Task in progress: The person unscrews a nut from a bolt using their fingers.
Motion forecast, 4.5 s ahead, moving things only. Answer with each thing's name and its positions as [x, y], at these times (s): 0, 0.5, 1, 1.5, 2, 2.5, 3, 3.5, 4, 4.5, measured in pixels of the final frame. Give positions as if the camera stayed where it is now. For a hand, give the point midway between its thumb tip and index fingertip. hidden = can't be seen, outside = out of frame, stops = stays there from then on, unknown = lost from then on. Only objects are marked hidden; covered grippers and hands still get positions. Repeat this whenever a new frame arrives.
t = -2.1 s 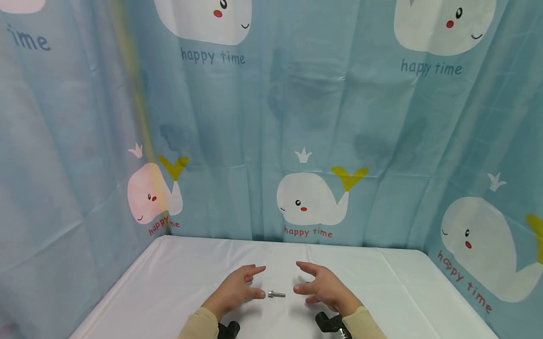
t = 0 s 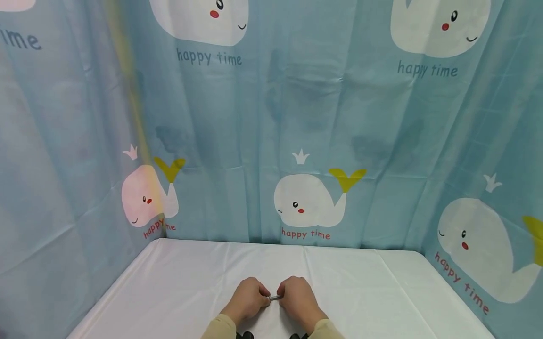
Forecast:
silver metal bolt: [275, 299] [275, 299] [281, 281] [287, 270] [288, 276] [287, 275] [284, 278] stops
small silver hex nut: [271, 292] [274, 286] [276, 280] [283, 270] [285, 276] [284, 275] [285, 279] stops
left hand: [264, 303] [265, 302] [270, 284] [278, 273] [280, 279] [278, 279] [280, 281] stops
right hand: [275, 303] [276, 302] [280, 285] [286, 268] [287, 274] [284, 274] [280, 279] stops

